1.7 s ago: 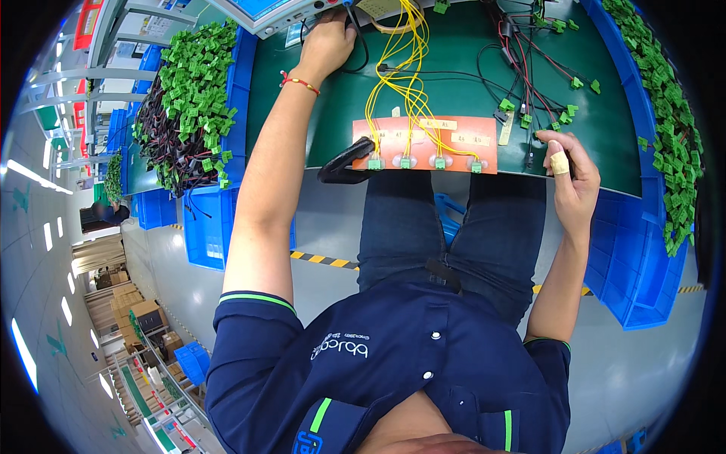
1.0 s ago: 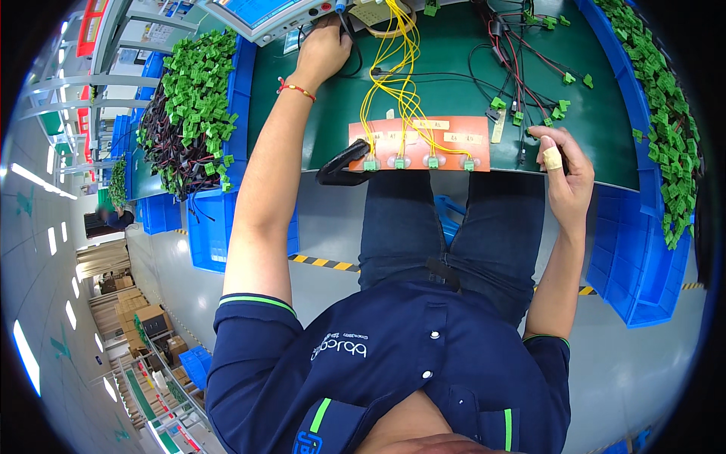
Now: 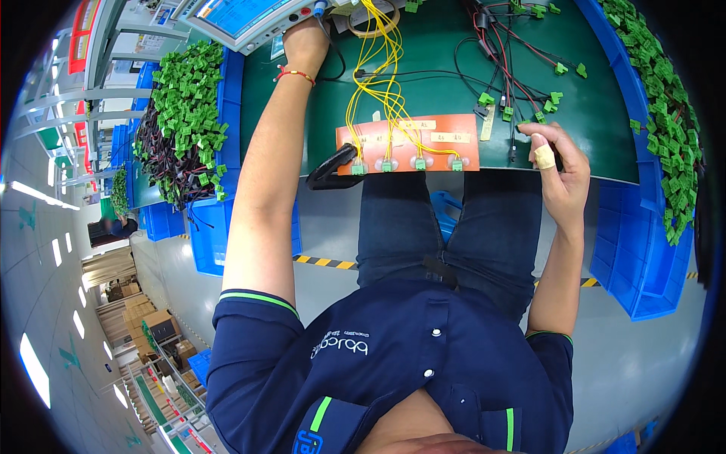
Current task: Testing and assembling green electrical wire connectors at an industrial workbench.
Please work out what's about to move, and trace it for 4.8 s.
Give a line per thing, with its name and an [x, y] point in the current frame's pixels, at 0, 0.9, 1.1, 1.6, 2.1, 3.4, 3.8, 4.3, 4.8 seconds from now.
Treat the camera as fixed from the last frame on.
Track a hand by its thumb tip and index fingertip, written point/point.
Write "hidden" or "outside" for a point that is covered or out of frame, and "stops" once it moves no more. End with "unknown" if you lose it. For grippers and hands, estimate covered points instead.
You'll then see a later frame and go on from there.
pale yellow paper slip: hidden [312, 69] [202, 94] [151, 125] [161, 123] [164, 119] [158, 123] [159, 133] [159, 133]
blue tray full of green-connector cables: [189, 121] [189, 121] [189, 121] [189, 121] [189, 121] [189, 121] [189, 121] [189, 121] [186, 154]
left hand: [323, 23]/[318, 19] [292, 91]/[290, 88] [186, 124]/[184, 122] [153, 138]/[150, 139] [155, 132]/[158, 126] [152, 118]/[145, 112] [159, 126]/[155, 114] [177, 206]/[177, 211] [203, 185]/[205, 189]
right hand: [535, 140]/[524, 130] [540, 136]/[529, 127] [542, 134]/[531, 124] [541, 133]/[531, 122] [541, 132]/[532, 121] [541, 129]/[531, 117] [540, 131]/[531, 118] [543, 131]/[531, 118] [547, 122]/[536, 112]

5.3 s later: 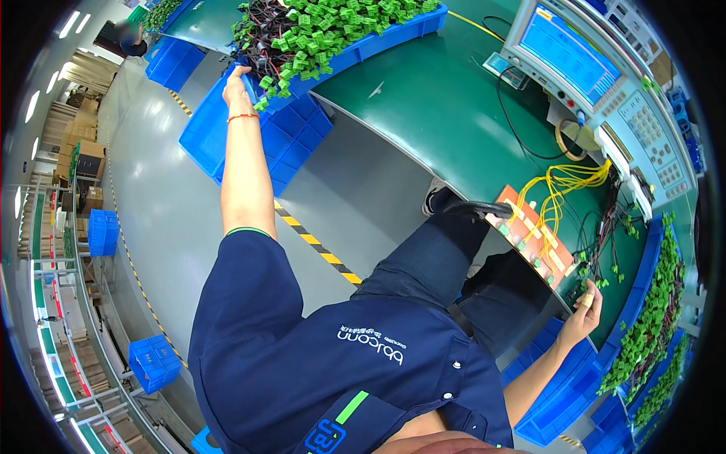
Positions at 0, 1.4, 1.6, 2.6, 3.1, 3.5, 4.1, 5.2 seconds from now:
blue tray full of green-connector cables: [318, 34] [251, 14] outside stops
empty blue plastic tray: [216, 134] [216, 134] [216, 134] [225, 125] [237, 157] [241, 171] [295, 92] [418, 74]
left hand: [249, 68]/[250, 71] [209, 48]/[212, 48] [207, 97]/[203, 104] [207, 166]/[209, 171] [197, 222]/[195, 228] [183, 251]/[179, 258] [214, 172]/[210, 179] [350, 142]/[359, 141]
right hand: [591, 291]/[588, 281] [595, 306]/[595, 295] [598, 302]/[597, 293] [603, 303]/[602, 293] [599, 298]/[597, 287] [589, 291]/[588, 280] [583, 286]/[581, 279] [602, 317]/[606, 310]

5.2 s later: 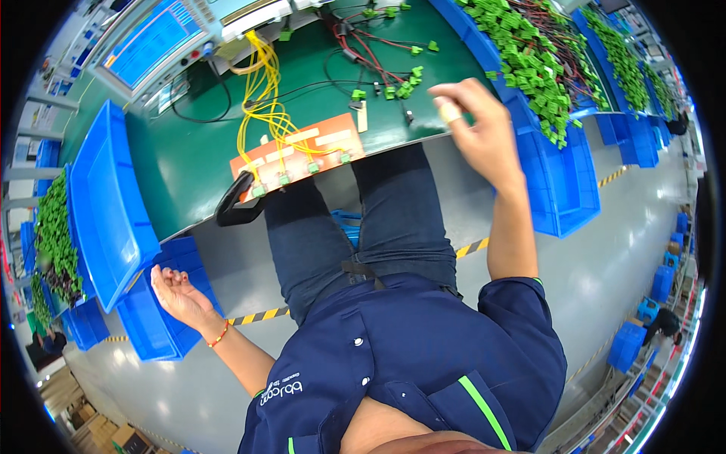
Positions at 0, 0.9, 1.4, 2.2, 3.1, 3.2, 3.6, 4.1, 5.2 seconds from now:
red and black wire harness with green connectors: hidden [599, 90] [615, 158] [615, 199] [351, 242] [351, 228] [324, 224] [303, 230] [300, 226]
left hand: [154, 273]/[159, 264] [272, 232]/[277, 224] [330, 231]/[334, 227] [361, 246]/[363, 240] [312, 249]/[337, 222] [308, 246]/[326, 218] [259, 222]/[274, 201] [270, 212]/[275, 209] [306, 231]/[295, 214]
right hand: [452, 102]/[446, 93] [610, 78]/[609, 67] [635, 143]/[631, 122] [666, 201]/[647, 215] [372, 194]/[352, 211] [368, 194]/[340, 202] [362, 193]/[346, 196] [320, 215]/[304, 202] [298, 192]/[282, 192]

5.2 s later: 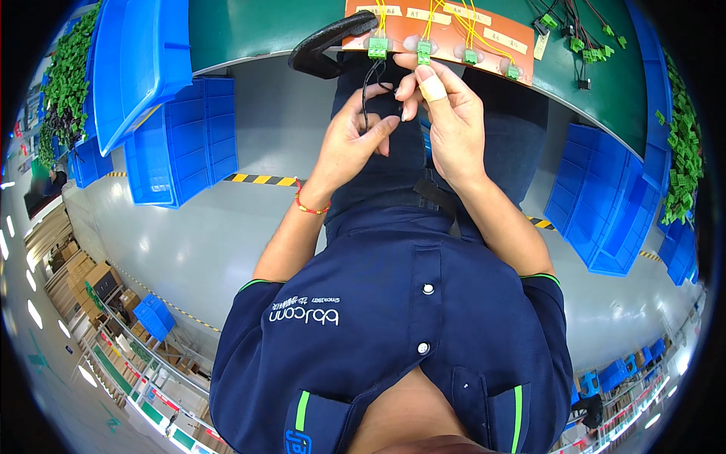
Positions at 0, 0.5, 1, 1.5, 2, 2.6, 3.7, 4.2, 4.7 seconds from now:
red and black wire harness with green connectors: [397, 111] [406, 111] [403, 139] [408, 130] [405, 130] [407, 133] [418, 120] [421, 113] [420, 111]
left hand: [397, 120]/[388, 94] [421, 120]/[420, 107] [402, 149]/[418, 142] [395, 138]/[401, 109] [398, 140]/[409, 122] [408, 155]/[417, 146] [434, 156]/[449, 166] [449, 173]/[466, 178] [356, 101]/[368, 88]
right hand: [425, 72]/[399, 62] [458, 106]/[436, 121] [494, 107]/[466, 100] [466, 80]/[433, 93] [469, 80]/[429, 89] [468, 98]/[445, 99] [488, 138]/[466, 133] [501, 147]/[478, 141] [479, 143]/[467, 144]

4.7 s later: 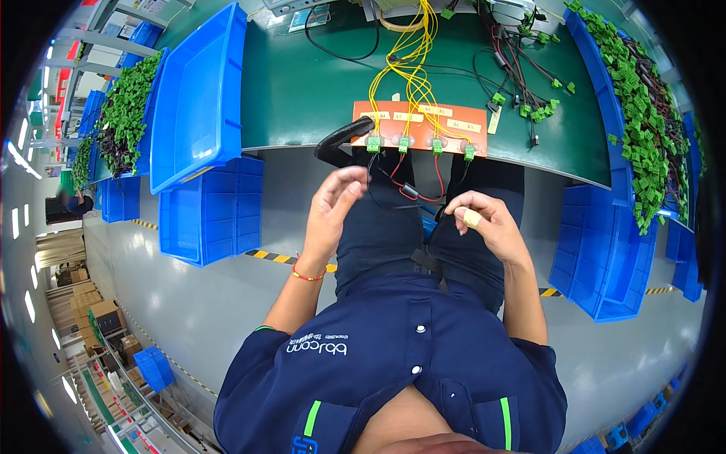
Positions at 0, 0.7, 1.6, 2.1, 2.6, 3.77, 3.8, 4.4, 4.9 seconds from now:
red and black wire harness with green connectors: [410, 191] [411, 230] [399, 232] [410, 221] [403, 223] [378, 203] [375, 199] [376, 174] [354, 185]
red and black wire harness with green connectors: hidden hidden hidden hidden [692, 272] [431, 216] [429, 215] [416, 218] [414, 213]
left hand: [362, 184]/[371, 175] [382, 178]/[398, 197] [397, 219]/[419, 232] [422, 211]/[444, 223] [423, 211]/[447, 223] [409, 189]/[430, 182] [404, 183]/[426, 181] [401, 158]/[424, 171] [377, 160]/[395, 157]
right hand: [457, 211]/[448, 213] [443, 187]/[424, 190] [664, 119]/[660, 111] unknown

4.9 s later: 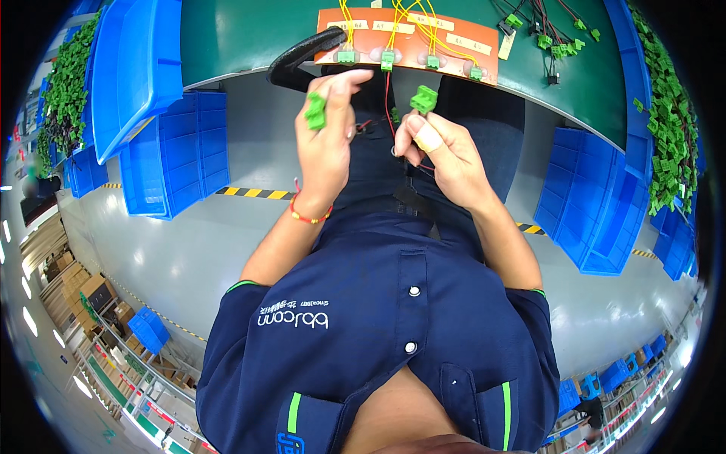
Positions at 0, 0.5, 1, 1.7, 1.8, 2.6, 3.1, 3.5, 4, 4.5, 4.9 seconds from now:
red and black wire harness with green connectors: [320, 113] [337, 129] [318, 110] [328, 128] [357, 143] [363, 154] [356, 163] [359, 162] [362, 162] [366, 161] [367, 158]
red and black wire harness with green connectors: [399, 148] [389, 132] [365, 125] [369, 125] [380, 127] [388, 146] [375, 150] [376, 149] [381, 148] [385, 148] [387, 146]
left hand: [350, 81]/[374, 77] [374, 111]/[394, 114] [344, 82]/[355, 85] [352, 115]/[361, 102] [382, 137]/[387, 120] [395, 143]/[405, 153] [392, 157]/[394, 159] [397, 160]/[404, 149] [401, 162]/[409, 150] [406, 162]/[415, 147] [406, 158]/[415, 144]
right hand: [415, 122]/[402, 151] [383, 135]/[383, 150] [398, 151]/[395, 142] [381, 135]/[385, 126] [396, 137]/[401, 131] [497, 124]/[473, 107] [431, 98]/[432, 95] [440, 88]/[409, 102] [442, 86]/[415, 99] [441, 80]/[413, 89] [467, 117]/[451, 107]

